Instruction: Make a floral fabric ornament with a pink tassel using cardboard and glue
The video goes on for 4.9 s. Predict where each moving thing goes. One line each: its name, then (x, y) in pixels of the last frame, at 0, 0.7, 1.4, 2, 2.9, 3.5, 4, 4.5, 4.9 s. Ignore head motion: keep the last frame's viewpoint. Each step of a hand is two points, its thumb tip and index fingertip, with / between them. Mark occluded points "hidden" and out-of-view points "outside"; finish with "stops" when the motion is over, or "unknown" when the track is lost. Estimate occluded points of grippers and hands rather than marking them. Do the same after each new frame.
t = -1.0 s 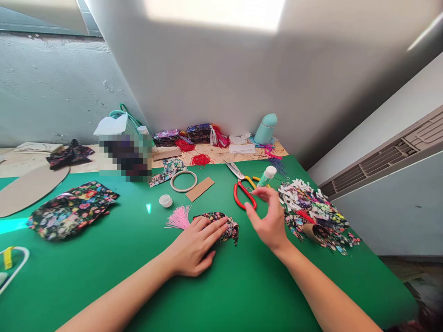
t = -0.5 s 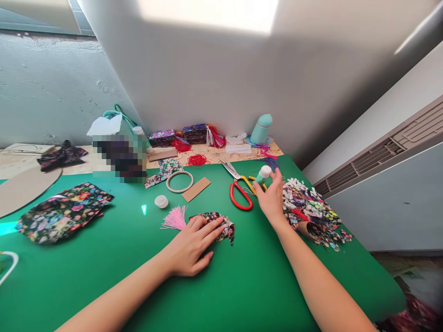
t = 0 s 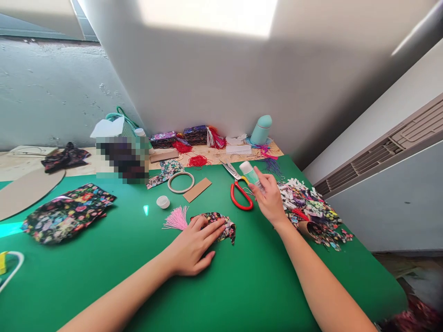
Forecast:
white and green glue stick: (251, 174) (233, 207) (231, 209) (232, 211) (231, 211) (232, 211) (235, 208) (233, 208) (240, 198)
right hand: (250, 183)/(251, 172) (235, 216)/(230, 190) (234, 217)/(225, 194) (235, 218)/(223, 200) (234, 217)/(224, 198) (234, 219)/(223, 200) (238, 215)/(229, 195) (235, 215)/(227, 200) (240, 206)/(241, 186)

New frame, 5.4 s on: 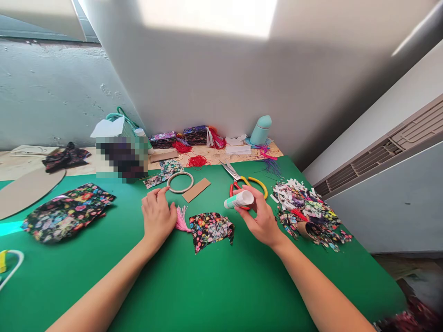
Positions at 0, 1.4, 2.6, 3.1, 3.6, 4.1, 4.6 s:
white and green glue stick: (239, 200) (224, 216) (268, 179) stops
white glue stick cap: hidden (200, 224) (260, 189) stops
brown rectangular cardboard strip: (197, 190) (197, 190) (197, 190) (197, 189) (203, 194) (202, 196) (205, 200)
left hand: (171, 201)/(168, 188) (200, 230)/(203, 216) (214, 250)/(220, 238) (200, 219)/(201, 207) (200, 218)/(200, 205) (204, 225)/(205, 207) (202, 225)/(206, 212)
right hand: (239, 208)/(241, 188) (226, 223)/(231, 208) (265, 184)/(276, 167) (271, 182)/(304, 167) (257, 195)/(275, 175) (247, 202)/(257, 183) (232, 212)/(225, 202)

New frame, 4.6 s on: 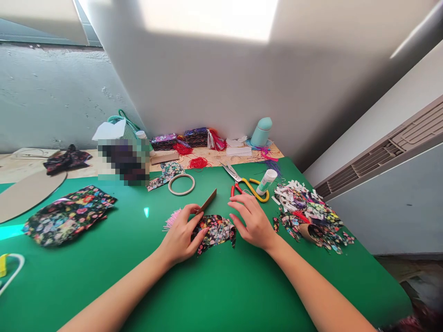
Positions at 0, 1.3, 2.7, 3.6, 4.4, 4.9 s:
brown rectangular cardboard strip: (207, 202) (234, 219) (235, 218) (233, 222) (231, 223) (235, 223)
left hand: (204, 228)/(207, 214) (205, 236)/(214, 231) (205, 237)/(216, 233) (209, 253)/(223, 238) stops
right hand: (234, 215)/(226, 204) (240, 223)/(242, 227) (240, 221)/(236, 221) (235, 224)/(231, 216) (232, 225)/(230, 222) (233, 221)/(232, 218)

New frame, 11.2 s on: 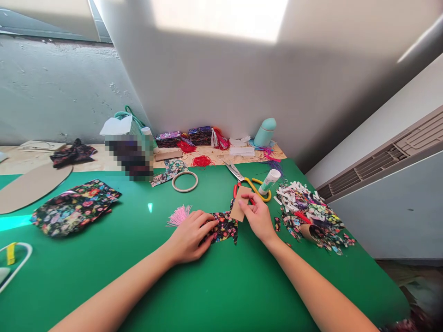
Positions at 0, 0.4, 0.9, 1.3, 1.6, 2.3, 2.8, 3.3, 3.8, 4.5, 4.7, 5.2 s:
brown rectangular cardboard strip: (240, 204) (221, 194) stops
floral fabric ornament with pink tassel: (218, 226) (218, 226) (217, 225) (215, 219) (213, 220) (215, 222) (215, 224) (215, 224) (216, 220) (224, 219) (223, 219) (221, 226)
left hand: (212, 234)/(221, 225) (213, 238)/(221, 227) (214, 233)/(220, 230) (205, 219)/(211, 214) (208, 223)/(210, 213) (205, 224)/(207, 212) (209, 228)/(208, 208) (208, 227)/(211, 215) (204, 231)/(215, 222) (222, 245)/(218, 218) (224, 261)/(224, 227) (214, 245)/(225, 236)
right hand: (240, 201)/(241, 198) (234, 206)/(231, 188) (237, 209)/(231, 198) (229, 222)/(219, 215) (227, 214)/(224, 214) (225, 222)/(222, 216) (224, 222)/(223, 221) (224, 224)/(223, 226) (217, 227)/(220, 235) (227, 218)/(224, 210) (226, 221)/(226, 202) (226, 229)/(224, 204)

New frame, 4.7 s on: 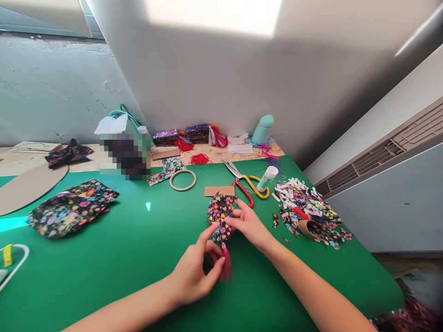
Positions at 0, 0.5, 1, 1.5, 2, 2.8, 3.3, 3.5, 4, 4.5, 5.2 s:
white and green glue stick: (268, 178) (268, 178) (268, 178) (268, 178) (268, 178) (268, 178) (266, 176) (267, 176) (273, 177) (276, 178) (234, 213)
left hand: (222, 258)/(221, 224) (213, 242)/(223, 233) (211, 242)/(222, 237) (210, 240)/(220, 228) (208, 237)/(218, 223) (211, 247)/(224, 237) stops
right hand: (224, 219)/(224, 199) (224, 227)/(222, 202) (231, 241)/(230, 240) (222, 223)/(219, 226) (222, 223)/(216, 214) (262, 184)/(282, 172) (260, 184)/(263, 180) (261, 185)/(264, 181) (261, 181)/(267, 176) (266, 178)/(270, 178) (232, 224)/(234, 215)

